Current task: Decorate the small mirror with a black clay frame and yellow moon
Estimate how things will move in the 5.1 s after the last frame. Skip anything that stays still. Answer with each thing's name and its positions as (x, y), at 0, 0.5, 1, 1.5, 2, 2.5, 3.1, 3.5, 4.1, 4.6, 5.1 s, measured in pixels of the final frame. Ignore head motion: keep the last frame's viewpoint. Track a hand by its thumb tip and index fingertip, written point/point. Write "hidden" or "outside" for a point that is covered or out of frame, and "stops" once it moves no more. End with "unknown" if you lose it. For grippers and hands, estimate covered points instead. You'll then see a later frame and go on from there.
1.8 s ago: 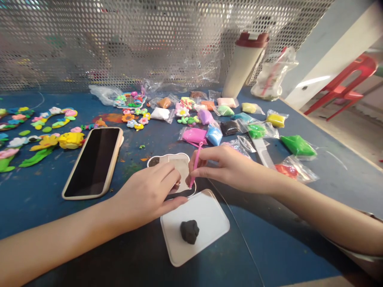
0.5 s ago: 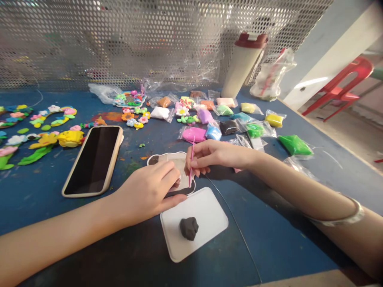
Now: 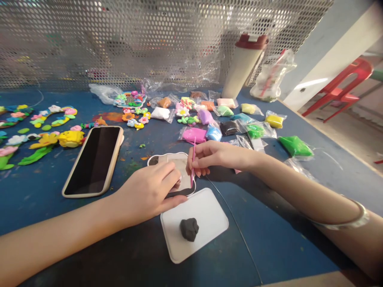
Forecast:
pink flat-bladed sculpting tool: (193, 163) (194, 162) (203, 169) (204, 169) (205, 167) (204, 172) (209, 180) (210, 182) (211, 180) (212, 176) (209, 180)
left hand: (185, 196)/(174, 188) (184, 197)/(172, 188) (182, 197)/(171, 188) (182, 197)/(171, 187) (182, 197)/(171, 188) (181, 198)/(173, 187) (185, 198)/(175, 188) (195, 198)/(178, 186) (188, 193)/(180, 187) stops
right hand: (191, 167)/(193, 172) (189, 167)/(193, 172) (195, 175)/(199, 186) (198, 175)/(201, 186) (198, 172)/(199, 182) (198, 178)/(200, 191) (201, 183)/(201, 190) (202, 184)/(199, 189) (202, 181)/(197, 187) (203, 180)/(197, 183) (204, 183)/(200, 184)

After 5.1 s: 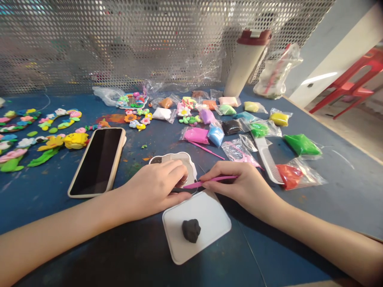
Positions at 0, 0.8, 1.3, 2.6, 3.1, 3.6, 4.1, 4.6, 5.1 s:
pink flat-bladed sculpting tool: (211, 181) (207, 185) (205, 188) (201, 190) (214, 167) (216, 166) stops
left hand: (189, 193)/(181, 186) (188, 195)/(180, 187) (188, 194)/(180, 186) (188, 195)/(183, 182) (185, 191)/(190, 170) (182, 202)/(198, 189) (181, 200)/(196, 190) (186, 204)/(199, 186) (185, 205)/(200, 185)
right hand: (205, 183)/(202, 185) (205, 185)/(197, 184) (207, 187)/(196, 188) (201, 186)/(198, 195) (212, 166)/(210, 169) (214, 165)/(213, 167) (214, 166)/(214, 170) stops

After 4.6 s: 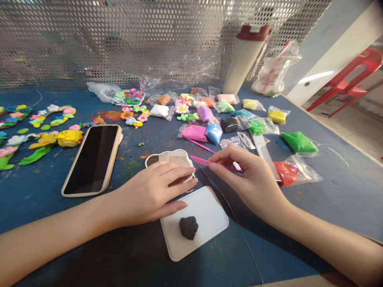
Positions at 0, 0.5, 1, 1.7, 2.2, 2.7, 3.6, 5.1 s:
pink flat-bladed sculpting tool: (215, 164) (215, 164) (213, 167) (192, 181) (202, 164) (204, 168) hidden hidden
left hand: (184, 202)/(197, 184) (183, 203)/(198, 183) (176, 192)/(172, 184) (173, 201)/(168, 190) (167, 198)/(178, 181) (166, 197)/(180, 189) (155, 201)/(175, 189) (136, 199)/(157, 196)
right hand: (212, 163)/(211, 167) (212, 163)/(212, 167) (209, 167)/(207, 170) (190, 176)/(186, 180) (200, 162)/(197, 168) (203, 167)/(198, 170) (197, 172)/(181, 167) (191, 184)/(173, 172)

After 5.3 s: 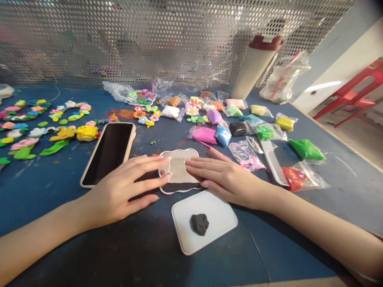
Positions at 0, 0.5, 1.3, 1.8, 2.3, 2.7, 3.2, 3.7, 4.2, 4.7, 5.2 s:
small white-rimmed wavy mirror with black clay strip: (181, 171) (182, 170) (182, 170) (183, 170) (183, 170) (182, 170) (182, 170) (182, 164) (185, 167) (183, 167) (192, 171)
left hand: (153, 193)/(170, 182) (157, 189)/(176, 181) (175, 192)/(176, 184) (176, 189)/(174, 185) (176, 185)/(175, 180) (162, 191)/(174, 182) (155, 188)/(173, 186) (160, 174)/(169, 148) (163, 154)/(164, 148) (176, 178)/(162, 141) (181, 185)/(169, 146)
right hand: (202, 183)/(186, 171) (203, 182)/(186, 170) (204, 181)/(186, 171) (203, 182)/(185, 172) (203, 181)/(185, 171) (202, 181)/(186, 171) (203, 180)/(186, 171) (215, 172)/(194, 159) (208, 186)/(191, 182) (178, 150)/(162, 140) (189, 150)/(175, 146)

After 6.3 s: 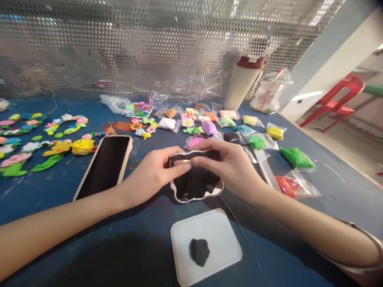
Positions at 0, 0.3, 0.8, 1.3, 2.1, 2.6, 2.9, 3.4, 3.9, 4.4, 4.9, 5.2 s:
small white-rimmed wavy mirror with black clay strip: (196, 175) (194, 180) (193, 184) (190, 189) (185, 192) (182, 187) (178, 185) (183, 194) (182, 195) (182, 190) (184, 189) (183, 187)
left hand: (193, 165)/(191, 168) (192, 169)/(184, 174) (195, 170)/(190, 175) (190, 162)/(184, 177) (194, 162)/(186, 179) (194, 163)/(188, 177) (189, 154)/(178, 172) (193, 159)/(189, 173) (191, 160)/(187, 174) (191, 157)/(181, 178) (196, 175)/(188, 178) (191, 173)/(189, 162)
right hand: (192, 159)/(190, 154) (191, 161)/(190, 159) (194, 160)/(187, 159) (195, 158)/(185, 159) (196, 171)/(194, 170) (195, 171)/(191, 169) (219, 132)/(199, 138) (208, 158)/(214, 133) (203, 164)/(208, 133) (194, 166)/(196, 171) (196, 165)/(196, 173) (195, 169)/(192, 171)

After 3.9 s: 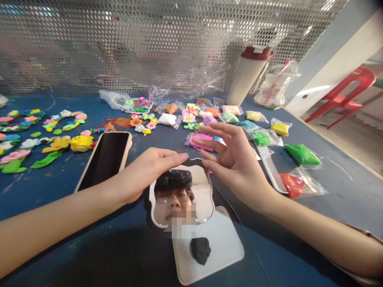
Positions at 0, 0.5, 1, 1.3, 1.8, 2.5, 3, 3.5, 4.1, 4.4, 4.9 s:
small white-rimmed wavy mirror with black clay strip: (182, 193) (182, 188) (184, 186) (183, 185) (186, 182) (185, 183) (185, 184) (187, 184) (185, 184) (185, 188) (188, 189)
left hand: (192, 157)/(188, 171) (191, 154)/(181, 175) (197, 172)/(189, 175) (192, 171)/(190, 159) (180, 162)/(182, 157) (183, 163)/(180, 159) (187, 173)/(184, 155) (184, 166)/(181, 161) (186, 166)/(187, 159) (186, 168)/(193, 161) (188, 169)/(194, 161)
right hand: (204, 161)/(209, 128) (195, 162)/(197, 168) (197, 162)/(197, 170) (196, 166)/(193, 168) (197, 168)/(194, 162) (196, 170)/(193, 163) (196, 170)/(193, 163) (197, 168)/(194, 163) (195, 170)/(192, 164) (194, 170)/(194, 150) (194, 170)/(194, 149)

